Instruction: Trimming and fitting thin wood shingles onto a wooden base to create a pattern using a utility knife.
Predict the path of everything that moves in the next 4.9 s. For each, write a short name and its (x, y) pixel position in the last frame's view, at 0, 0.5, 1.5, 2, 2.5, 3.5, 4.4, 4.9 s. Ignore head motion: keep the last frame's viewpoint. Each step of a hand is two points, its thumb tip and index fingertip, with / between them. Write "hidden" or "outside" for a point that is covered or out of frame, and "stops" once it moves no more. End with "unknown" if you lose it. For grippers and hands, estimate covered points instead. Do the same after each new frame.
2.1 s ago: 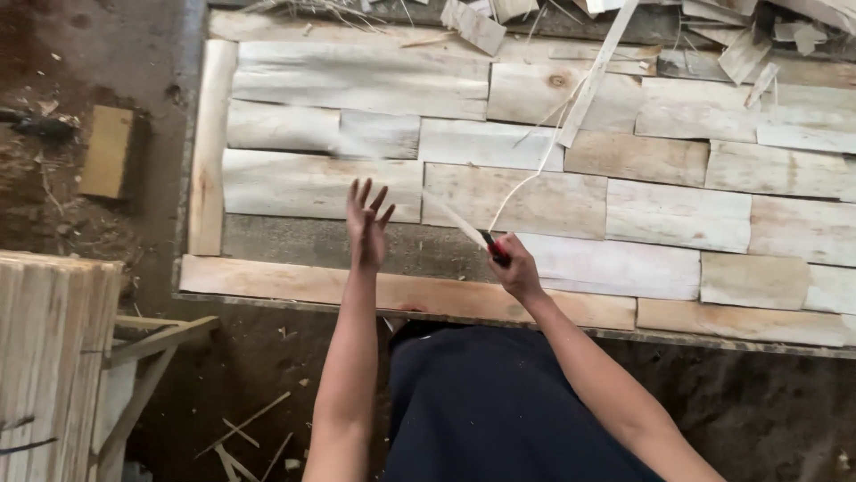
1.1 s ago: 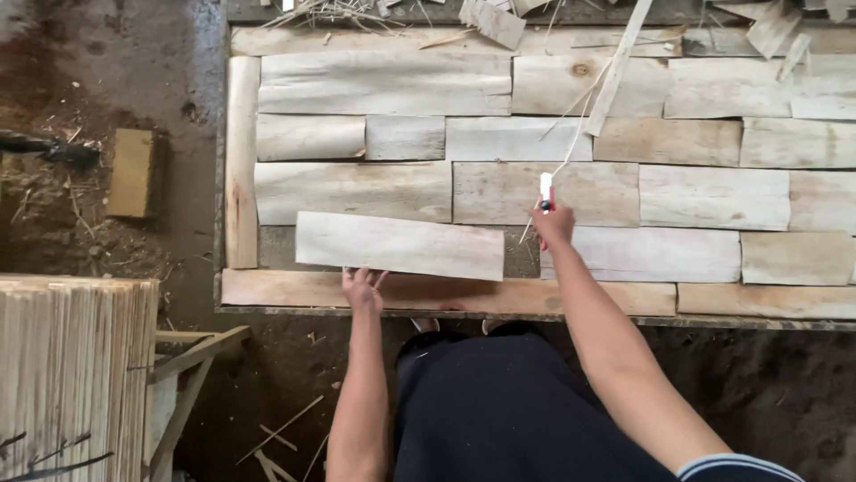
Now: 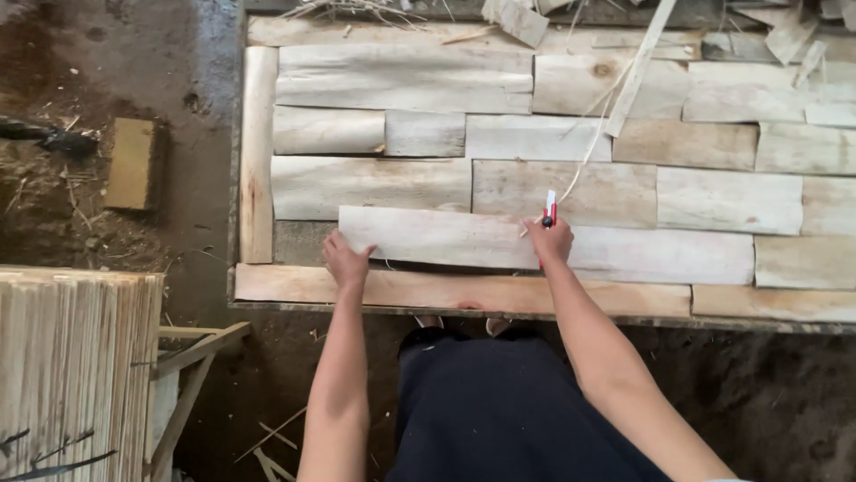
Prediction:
red utility knife: (548, 220) (540, 226) (393, 254) (417, 231) (437, 197) (448, 214) (450, 251) (470, 270)
wide white veneer shingle: (439, 237) (442, 239) (436, 240) (434, 151) (405, 151) (413, 145) stops
left hand: (376, 247)/(338, 230) (371, 238)/(345, 230) (362, 234)/(345, 232) (358, 236)/(348, 224) (399, 233)/(383, 214) (423, 219)/(432, 182) (423, 219)/(432, 180) (424, 221)/(397, 193)
right hand: (530, 223)/(540, 227) (517, 223)/(526, 227) (382, 265)/(392, 275) (387, 233)/(401, 239) (419, 205)/(431, 206) (438, 224)/(452, 229) (442, 260)/(452, 265) (455, 277)/(460, 283)

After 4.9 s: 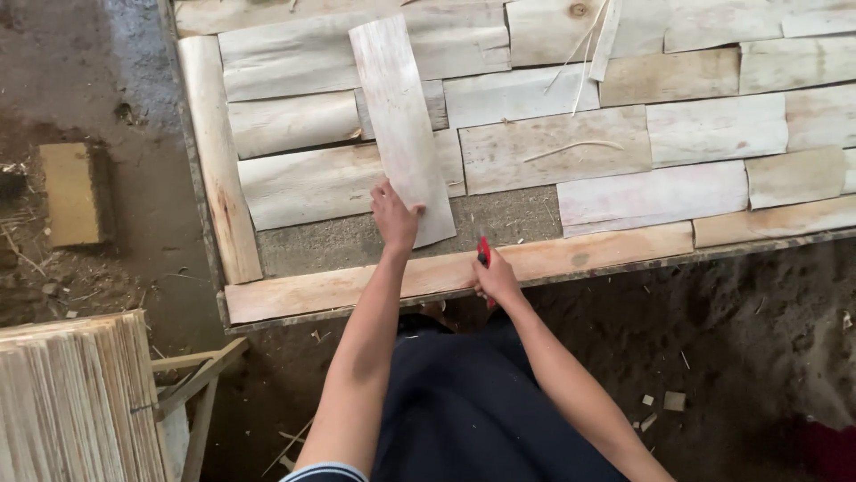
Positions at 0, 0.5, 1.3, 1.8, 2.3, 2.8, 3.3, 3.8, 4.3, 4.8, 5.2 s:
red utility knife: (483, 253) (488, 245) (574, 218) (579, 212) (575, 211) (577, 210) (574, 209) (564, 200) (552, 183) (631, 34) (613, 24)
wide white veneer shingle: (403, 131) (411, 120) (456, 226) stops
long narrow veneer strip: (610, 20) (610, 20) (610, 20) (610, 20) (610, 20) (610, 20) (610, 20) (610, 20) (610, 20) (610, 20) outside
left hand: (422, 210)/(389, 185) (424, 193)/(414, 192) (388, 245)/(347, 233) (395, 252)/(359, 235) (396, 251)/(364, 234) (396, 253)/(367, 234) (419, 247)/(390, 221) (443, 237)/(404, 215) (440, 234)/(402, 215) stops
right hand: (469, 263)/(473, 267) (469, 236)/(475, 240) (560, 221)/(564, 214) (564, 223)/(567, 216) (562, 224)/(566, 218) (560, 221)/(565, 215) (559, 221)/(565, 218) (553, 218)/(561, 211) (538, 188)/(549, 189) (595, 43)/(636, 44) (597, 38)/(611, 39)

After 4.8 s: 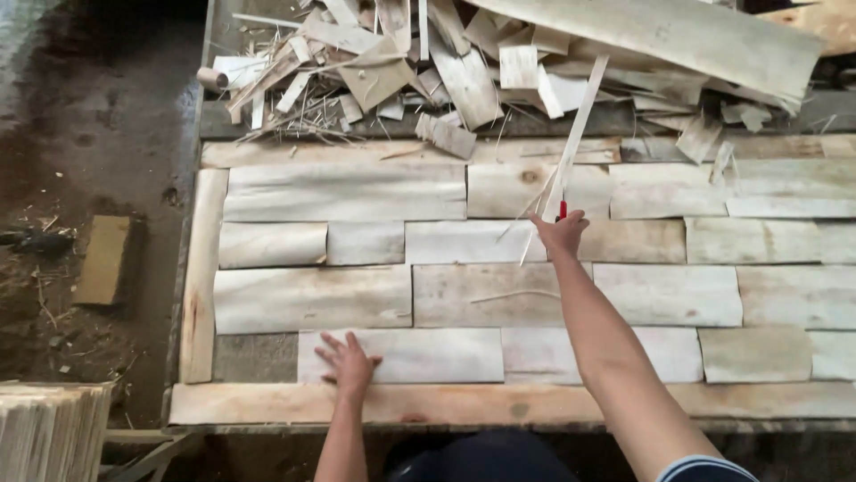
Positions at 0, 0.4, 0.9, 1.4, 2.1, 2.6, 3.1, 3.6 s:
red utility knife: (563, 210) (554, 197) (564, 108) (595, 118) (551, 83) (509, 106) (551, 192) (529, 285)
long narrow veneer strip: (576, 134) (579, 125) (570, 42) (534, 36) stops
small square veneer offcut: (567, 92) (567, 92) (567, 92) (574, 95) (602, 85) (596, 95) stops
streaked beige veneer piece: (467, 83) (467, 83) (467, 83) (467, 83) (467, 83) (473, 67) (499, 127) (459, 235)
right hand: (530, 214)/(570, 217) (538, 206)/(554, 207) (546, 109)/(556, 109) (585, 99)/(597, 109) (542, 80)/(542, 86) (496, 92)/(500, 100) (539, 175)/(546, 184) (512, 269)/(523, 267)

